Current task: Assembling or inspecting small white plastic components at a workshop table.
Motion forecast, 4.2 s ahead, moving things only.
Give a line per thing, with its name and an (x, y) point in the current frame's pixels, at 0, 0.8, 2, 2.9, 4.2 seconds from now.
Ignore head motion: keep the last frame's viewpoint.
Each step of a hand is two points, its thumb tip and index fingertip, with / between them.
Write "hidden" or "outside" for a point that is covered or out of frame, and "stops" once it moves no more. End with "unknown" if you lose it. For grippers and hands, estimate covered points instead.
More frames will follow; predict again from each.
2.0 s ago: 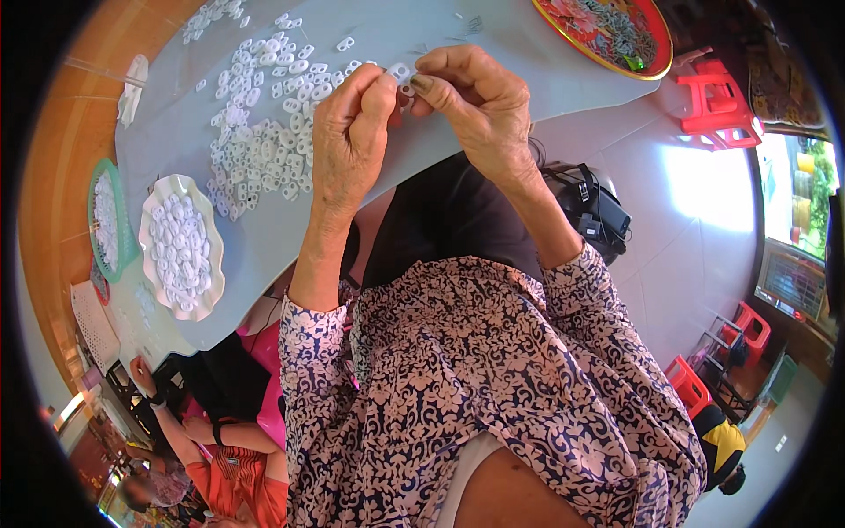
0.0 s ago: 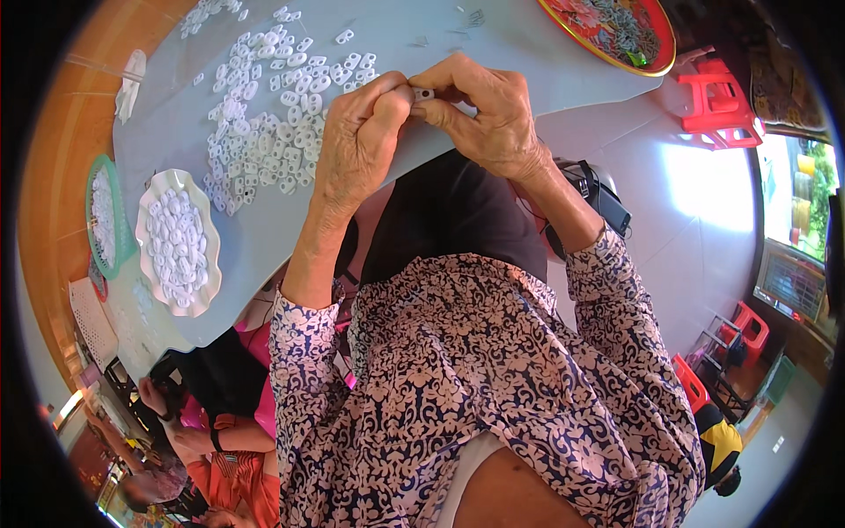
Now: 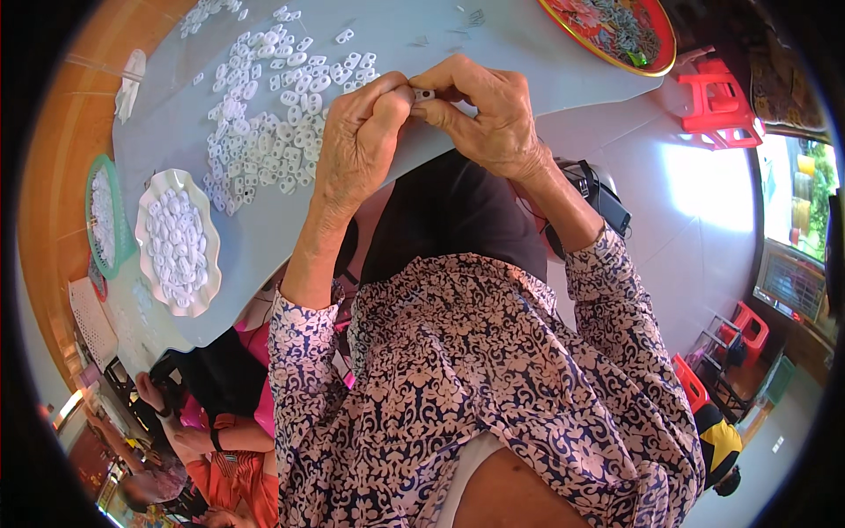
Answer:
white plastic clip assembly: (421, 95) (415, 78) hidden hidden hidden
white plastic base with holes: hidden hidden hidden (358, 71) (390, 94)
left hand: (402, 87)/(394, 111) (409, 95)/(403, 103) (396, 105)/(405, 118) (346, 77)/(361, 81) (382, 98)/(388, 98)
right hand: (411, 107)/(423, 84) (426, 84)/(418, 76) (319, 34)/(311, 34) (372, 57)/(367, 59) (402, 82)/(400, 85)

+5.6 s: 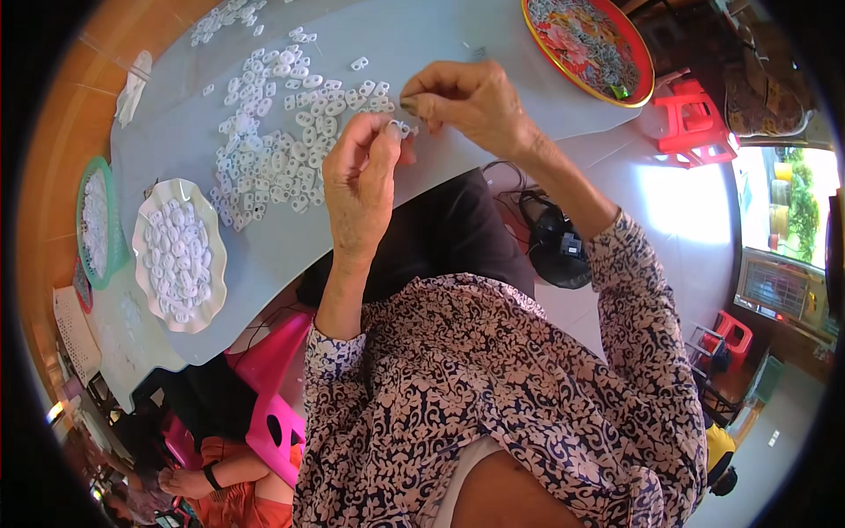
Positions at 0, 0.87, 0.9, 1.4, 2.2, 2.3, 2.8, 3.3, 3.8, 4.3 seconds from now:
white plastic base with holes: (400, 128) (409, 121) (409, 122) (418, 127) (416, 125) (414, 125) (416, 127) (411, 122) (420, 115) (419, 111)
left hand: (393, 127)/(400, 135) (405, 122)/(407, 130) (404, 121)/(407, 130) (414, 125)/(419, 135) (415, 131)/(417, 138) (414, 129)/(415, 136) (413, 131)/(418, 134) (406, 129)/(416, 131) (302, 104)/(299, 102) (324, 100)/(315, 81)
right hand: (413, 101)/(405, 98) (422, 102)/(412, 87) (420, 103)/(411, 88) (424, 109)/(419, 114) (416, 111)/(420, 114) (416, 110)/(422, 114) (419, 109)/(420, 116) (419, 115)/(419, 116) (423, 119)/(417, 109) (424, 117)/(418, 108)

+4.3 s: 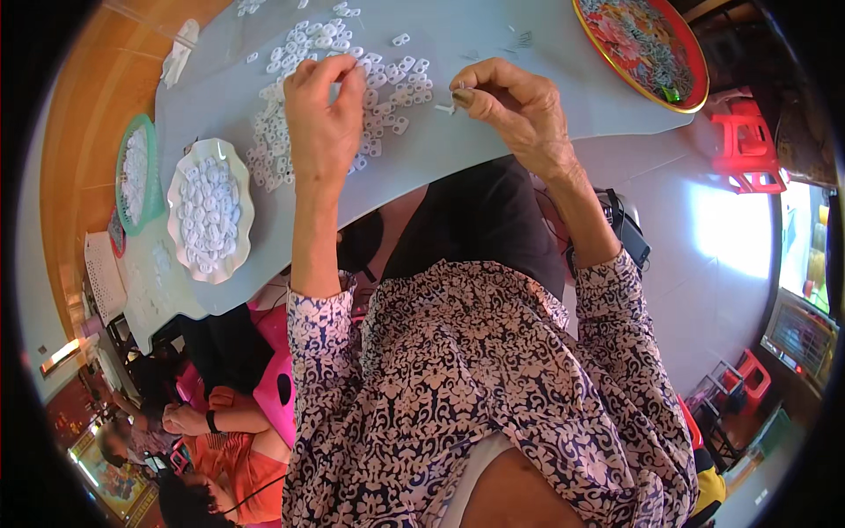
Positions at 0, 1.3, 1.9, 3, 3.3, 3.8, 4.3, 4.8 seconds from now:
white oval plastic cover: hidden (434, 74) (448, 73) (456, 77) (454, 82) (455, 88) (458, 95) (464, 97)
left hand: (365, 73)/(356, 55) (418, 72)/(424, 62) (432, 67)/(434, 65) (448, 75)/(444, 89) (442, 75)/(438, 92) (441, 80)/(437, 98) (443, 83)/(439, 101) (448, 84)/(445, 108)
right hand: (461, 97)/(456, 88) (463, 89)/(460, 71) (463, 93)/(463, 65) (465, 91)/(461, 65) (457, 103)/(455, 69) (451, 110)/(455, 78) (452, 113)/(457, 87) (457, 110)/(461, 89)

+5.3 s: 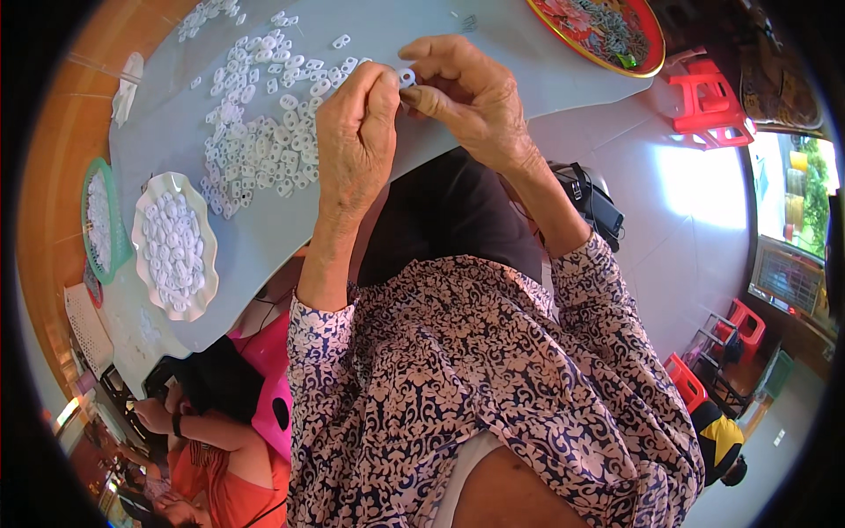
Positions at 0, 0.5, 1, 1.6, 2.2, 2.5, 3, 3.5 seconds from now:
white plastic base with holes: (408, 87) (408, 88) (405, 95) (404, 100) (399, 100) (399, 101) (404, 80) (391, 87)
white oval plastic cover: (404, 77) (387, 73) (390, 79) (385, 85) (385, 82) (383, 78) (365, 64) (374, 60)
left hand: (388, 69)/(388, 86) (366, 68)/(378, 85) (368, 75)/(393, 76) (360, 80)/(388, 89) (362, 80)/(387, 89) (360, 76)/(387, 80) (348, 66)/(372, 68) (354, 63)/(377, 74)
right hand: (413, 94)/(404, 59) (411, 93)/(402, 83) (411, 100)/(407, 98) (409, 104)/(406, 107) (401, 98)/(399, 106) (402, 92)/(395, 100) (407, 80)/(404, 92) (399, 75)/(398, 88)

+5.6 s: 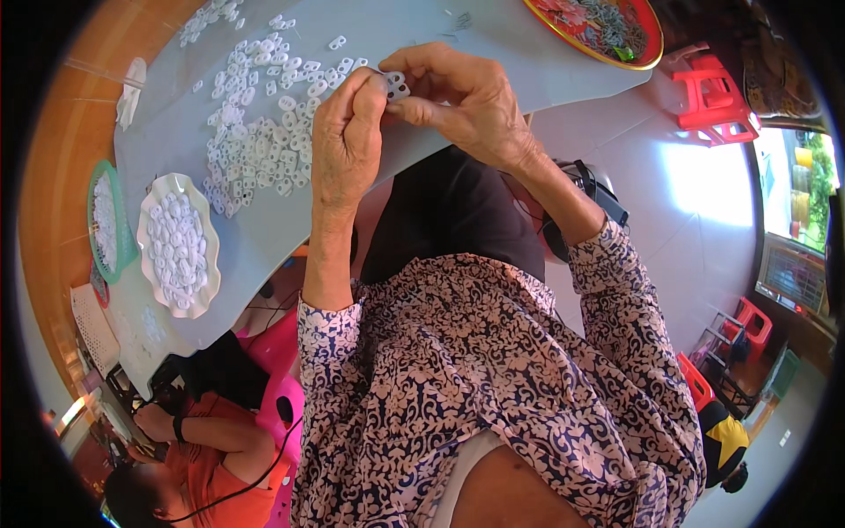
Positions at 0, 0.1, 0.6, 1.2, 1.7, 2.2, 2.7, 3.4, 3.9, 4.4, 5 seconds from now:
left hand: (380, 75)/(383, 98) (376, 78)/(382, 102) (386, 81)/(399, 110) (378, 80)/(387, 106) (396, 98)/(391, 115) (383, 103)/(395, 112) (399, 138)/(408, 142) (430, 162)/(435, 157) (418, 148)/(420, 146) (410, 143)/(413, 142) (406, 134)/(406, 138)
right hand: (399, 100)/(392, 70) (396, 106)/(395, 75) (399, 110)/(410, 84) (401, 101)/(392, 79) (414, 87)/(401, 82) outside (260, 89)/(249, 84) (283, 112)/(284, 111) (292, 97)/(282, 92) (293, 82)/(291, 75) (337, 75)/(330, 68)

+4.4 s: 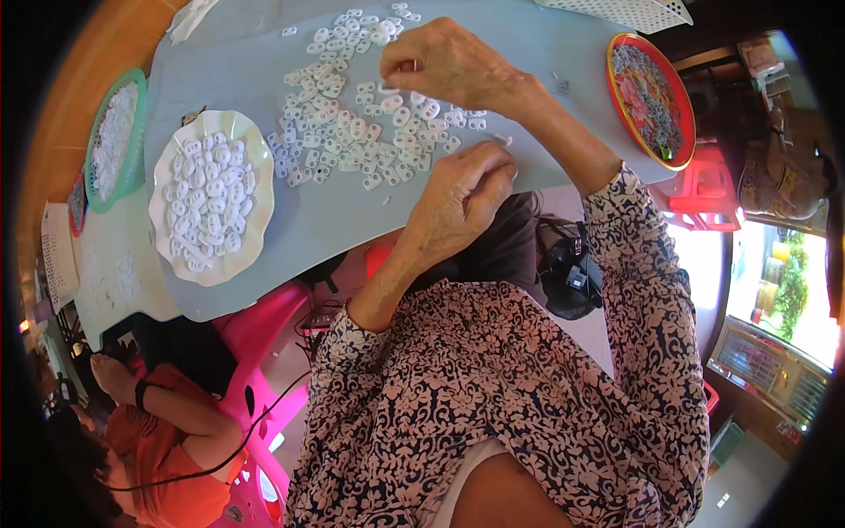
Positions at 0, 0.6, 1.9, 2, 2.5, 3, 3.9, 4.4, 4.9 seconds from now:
white plastic base with holes: hidden hidden hidden hidden (445, 82) (487, 116) (491, 132) (494, 144) (492, 143)
right hand: (397, 74)/(395, 66) (441, 86)/(435, 77) (420, 74)/(423, 72) (422, 76)/(425, 72) (460, 85)/(444, 69) (501, 120)/(486, 113) (507, 117)/(502, 116) (525, 79)/(519, 82) (517, 84)/(522, 87)

